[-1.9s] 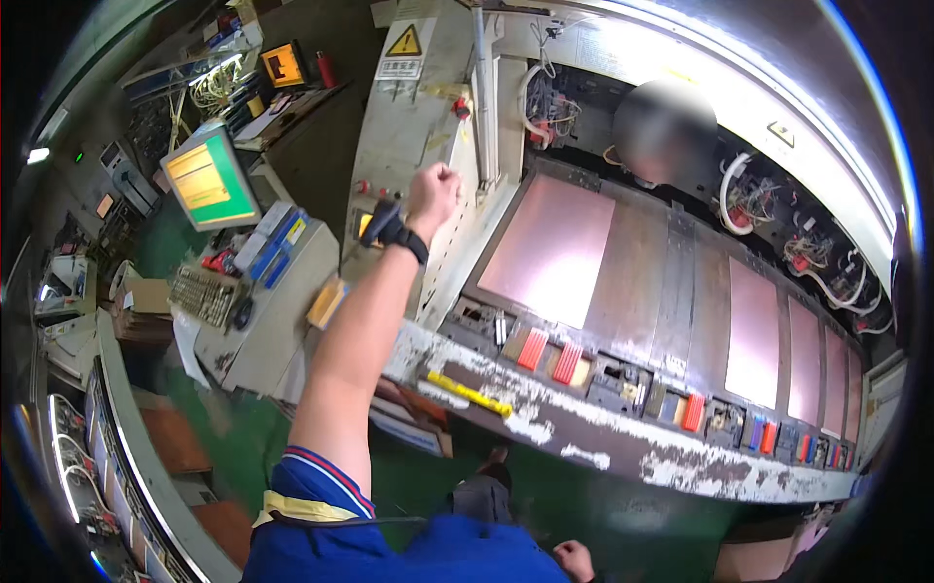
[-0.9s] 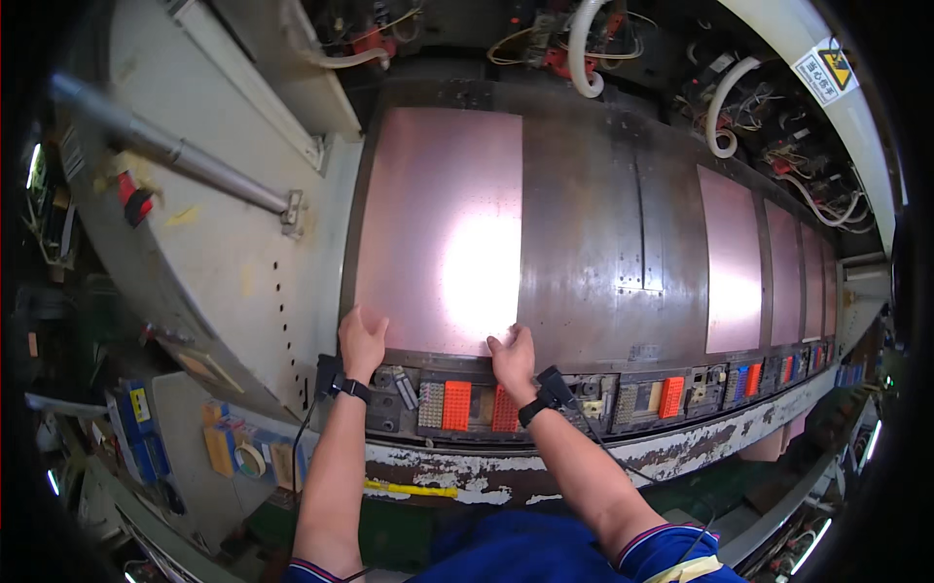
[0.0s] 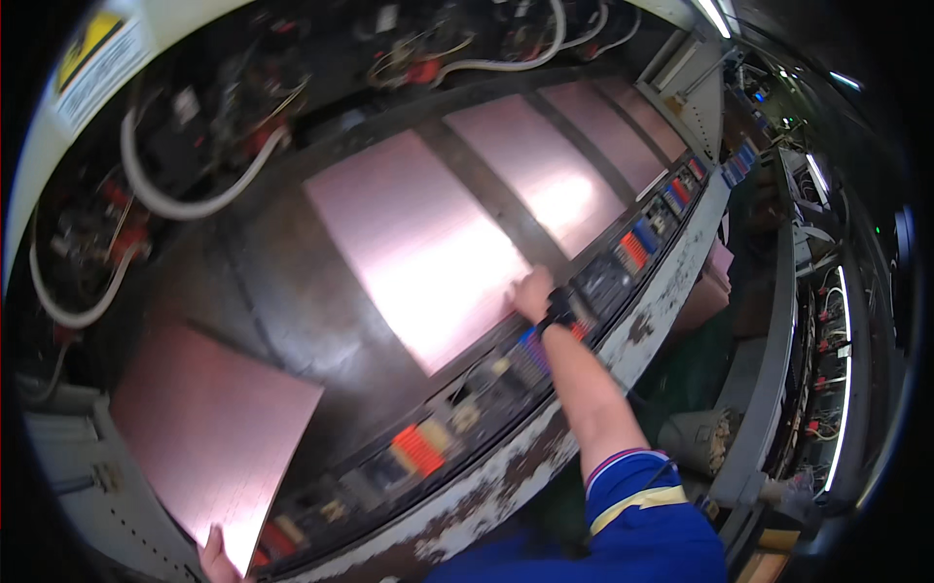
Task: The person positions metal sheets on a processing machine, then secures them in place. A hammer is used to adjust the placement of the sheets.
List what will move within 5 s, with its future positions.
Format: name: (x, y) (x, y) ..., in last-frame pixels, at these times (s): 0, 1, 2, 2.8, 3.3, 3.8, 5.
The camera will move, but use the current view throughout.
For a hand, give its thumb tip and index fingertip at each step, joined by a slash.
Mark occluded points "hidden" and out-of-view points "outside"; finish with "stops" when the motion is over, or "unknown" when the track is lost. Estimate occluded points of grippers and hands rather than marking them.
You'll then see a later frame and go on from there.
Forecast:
copper sheet with brown backing: (212, 430) (478, 387) hidden hidden hidden hidden hidden
copper sheet with brown backing: (416, 248) (520, 290) (501, 309) stops
strip of masking tape: hidden hidden (609, 198) (607, 154) hidden hidden hidden
left hand: (210, 535)/(225, 523) (517, 433)/(509, 423) (635, 223)/(623, 219) (592, 175)/(595, 182) (643, 182)/(646, 187) (739, 263)/(735, 260) (647, 342)/(638, 341)
right hand: (513, 290)/(524, 277) (603, 378)/(600, 370) (634, 174)/(633, 171) (621, 131)/(622, 131) (651, 196)/(645, 194) (750, 263)/(745, 262) (718, 434)/(718, 425)

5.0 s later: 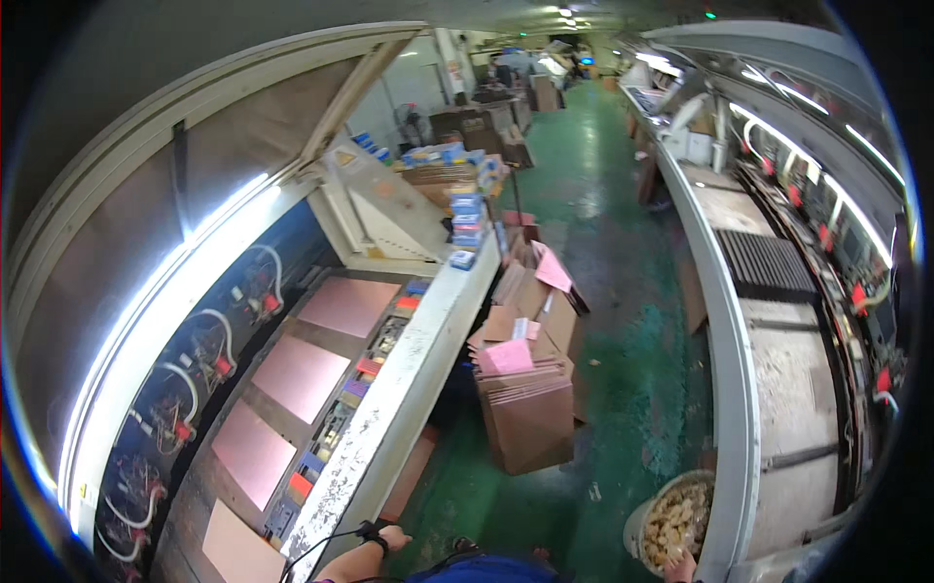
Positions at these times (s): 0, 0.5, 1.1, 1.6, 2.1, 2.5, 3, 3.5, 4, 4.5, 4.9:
copper sheet with brown backing: (241, 547) (241, 547) (241, 547) (241, 547) (241, 547) (241, 547) (241, 547) (241, 547) (241, 547) (241, 547) (267, 569)
copper sheet with brown backing: (252, 452) (252, 452) (252, 452) (252, 452) (252, 452) (252, 452) (252, 452) (262, 464) (291, 430) (365, 402) (363, 384)
copper sheet with brown backing: (301, 376) (301, 376) (301, 376) (297, 376) (291, 366) (327, 392) hidden hidden hidden hidden hidden
copper sheet with brown backing: (347, 306) (347, 306) (347, 306) (359, 324) (354, 297) (315, 343) (346, 394) (346, 394) (346, 394) hidden hidden
left hand: (413, 540)/(409, 539) (399, 537)/(399, 545) (313, 438)/(315, 449) (310, 431)/(310, 446) (322, 402)/(322, 402) (368, 431)/(367, 428) (294, 495)/(293, 497) (266, 504)/(275, 517) (292, 467)/(298, 470) (327, 482)/(331, 494) outside
right hand: (674, 550)/(671, 539) (564, 526)/(569, 527) (405, 331)/(405, 332) (394, 290)/(406, 285) (368, 259)/(370, 263) (340, 350)/(339, 348) (335, 457)/(337, 453) (296, 442)/(305, 444) (314, 385)/(318, 391) (384, 368)/(388, 366) (298, 521)/(305, 519)

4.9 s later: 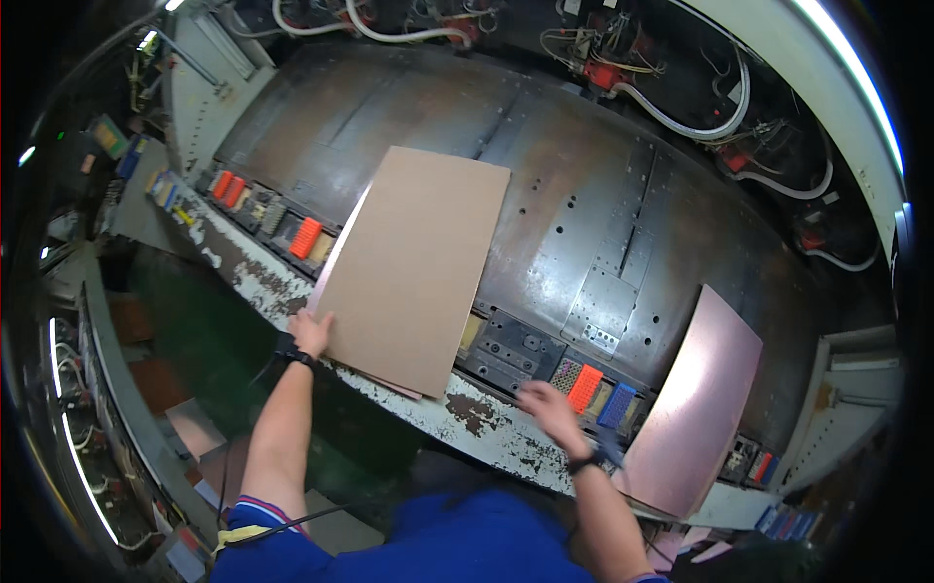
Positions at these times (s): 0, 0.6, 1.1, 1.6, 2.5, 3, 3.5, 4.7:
copper sheet with brown backing: (412, 270) (418, 277) (643, 383) (700, 410) (695, 405) (704, 413) (702, 410) outside
left hand: (326, 318)/(303, 317) (334, 334)/(342, 333) (540, 432)/(545, 420) (626, 464)/(602, 462) (631, 472)/(598, 465) (648, 480)/(630, 471) (646, 469)/(630, 458) outside
right hand: (521, 394)/(524, 387) (495, 319)/(484, 328) (678, 434)/(663, 434) (715, 461)/(711, 466) (726, 415)/(718, 431) (735, 416)/(724, 419) (737, 412)/(726, 419) outside

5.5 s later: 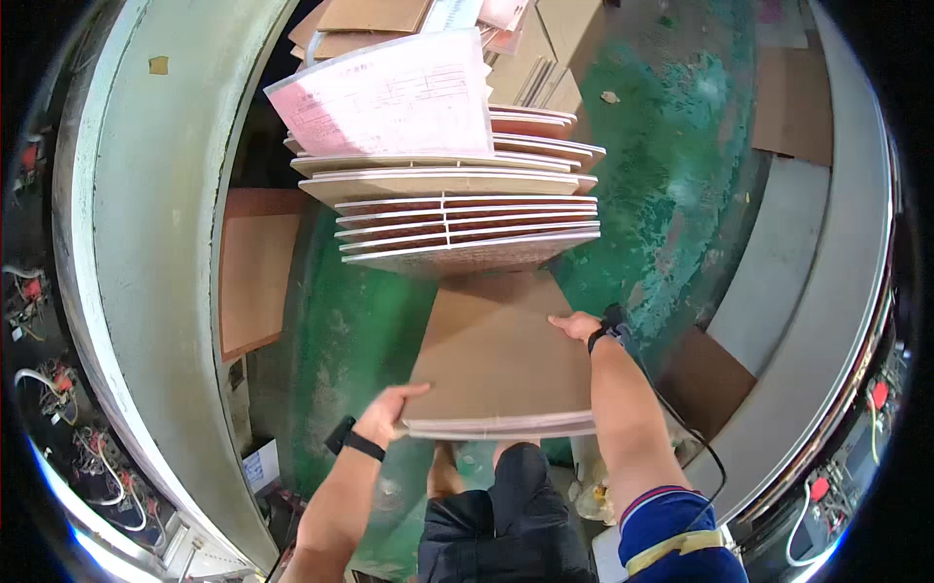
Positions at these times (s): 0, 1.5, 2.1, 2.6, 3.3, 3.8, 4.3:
copper sheet with brown backing: (504, 357) (465, 263) hidden hidden hidden hidden hidden
left hand: (422, 391)/(432, 392) (399, 554)/(405, 556) (339, 565)/(346, 562) (396, 578)/(402, 574) outside outside (325, 579)/(332, 578)
right hand: (541, 320)/(560, 334) (539, 354)/(552, 341) (278, 470)/(279, 468) (278, 540)/(277, 535) outside/(326, 581) stops

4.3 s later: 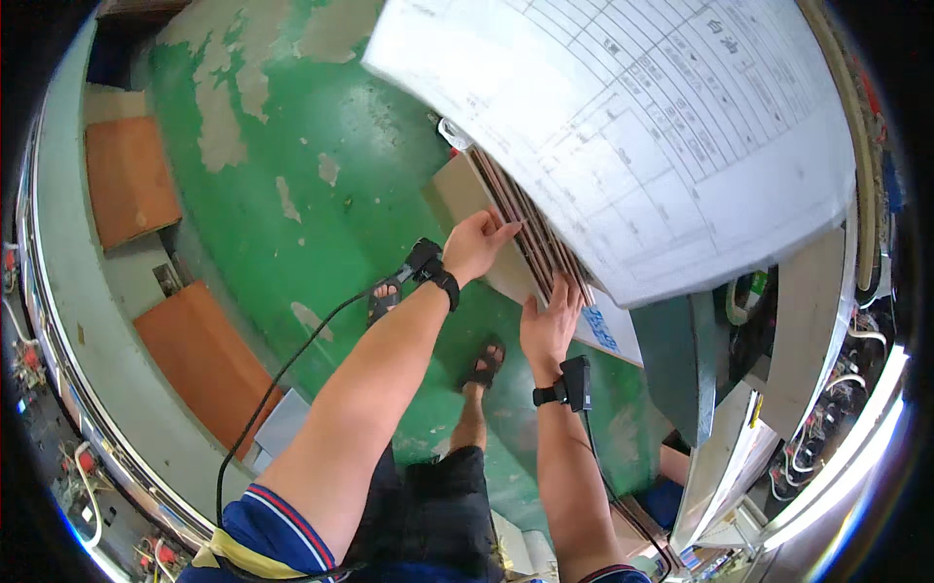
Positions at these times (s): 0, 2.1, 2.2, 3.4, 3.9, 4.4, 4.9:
copper sheet with brown backing: (489, 226) (402, 371) (407, 376) (725, 533) (740, 460) stops
left hand: (515, 228)/(487, 242) (374, 393)/(378, 384) (374, 403)/(377, 392) (750, 538)/(743, 536) (736, 483)/(730, 477) (703, 486)/(698, 489) (711, 483)/(710, 473)
right hand: (533, 301)/(558, 275) (459, 386)/(457, 389) (452, 390)/(452, 393) (695, 565)/(691, 557) (726, 499)/(723, 495) (701, 508)/(702, 507) (698, 504)/(698, 505)

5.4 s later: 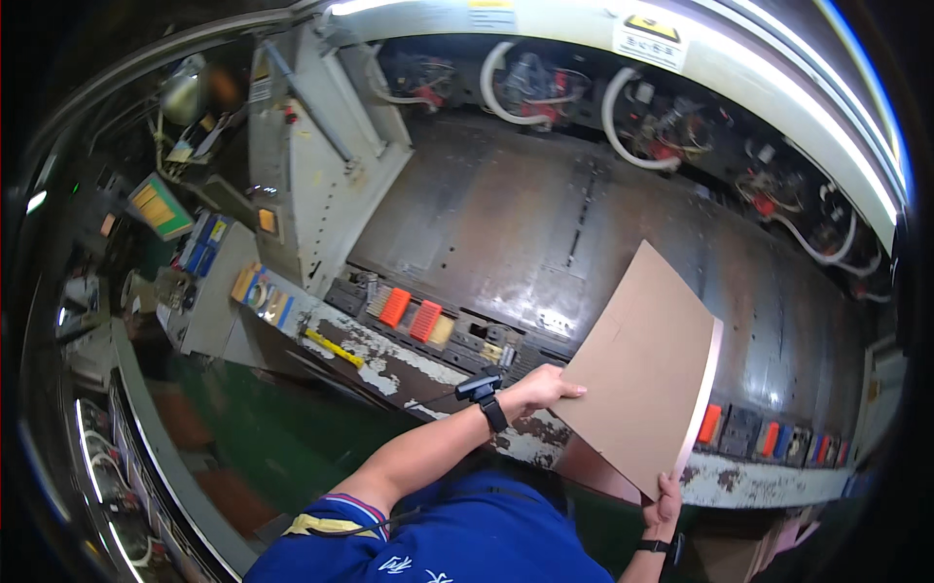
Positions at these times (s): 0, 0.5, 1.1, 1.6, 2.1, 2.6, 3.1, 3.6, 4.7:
copper sheet with brown backing: (645, 372) (500, 262) (407, 269) (447, 207) stops
stack of copper sheets: hidden (649, 376) (649, 376) (649, 376) (649, 376) (649, 376) (658, 404) (707, 405) (835, 428)
left hand: (583, 391)/(585, 387) (452, 340)/(470, 341) (343, 326)/(354, 323) (390, 248)/(381, 249) (383, 255)/(371, 247) (487, 423)/(497, 418) (562, 456)/(557, 445) (562, 444)/(558, 445) (751, 471)/(742, 472)
right hand: (663, 475)/(665, 454) (493, 341)/(500, 322) (451, 354)/(452, 361) (465, 276)/(469, 285) (449, 285)/(464, 286) (636, 439)/(638, 447) (658, 475)/(659, 482) (687, 463)/(671, 466) (829, 470)/(823, 471)

